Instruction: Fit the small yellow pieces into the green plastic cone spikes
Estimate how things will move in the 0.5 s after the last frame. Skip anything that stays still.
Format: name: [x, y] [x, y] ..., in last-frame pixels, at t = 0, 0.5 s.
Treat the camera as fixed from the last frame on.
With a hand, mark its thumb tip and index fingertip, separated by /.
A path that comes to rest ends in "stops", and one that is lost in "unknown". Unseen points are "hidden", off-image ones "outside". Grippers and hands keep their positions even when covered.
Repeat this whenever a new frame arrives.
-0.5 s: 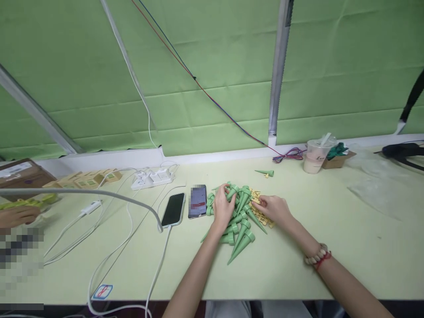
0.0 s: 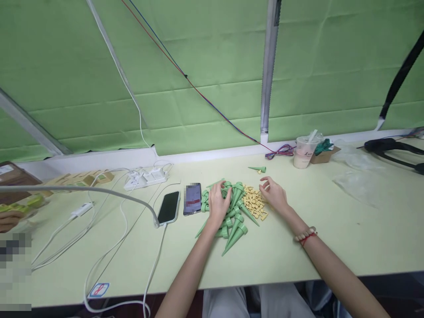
left hand: [230, 189]/[226, 183] [225, 203]/[229, 200]

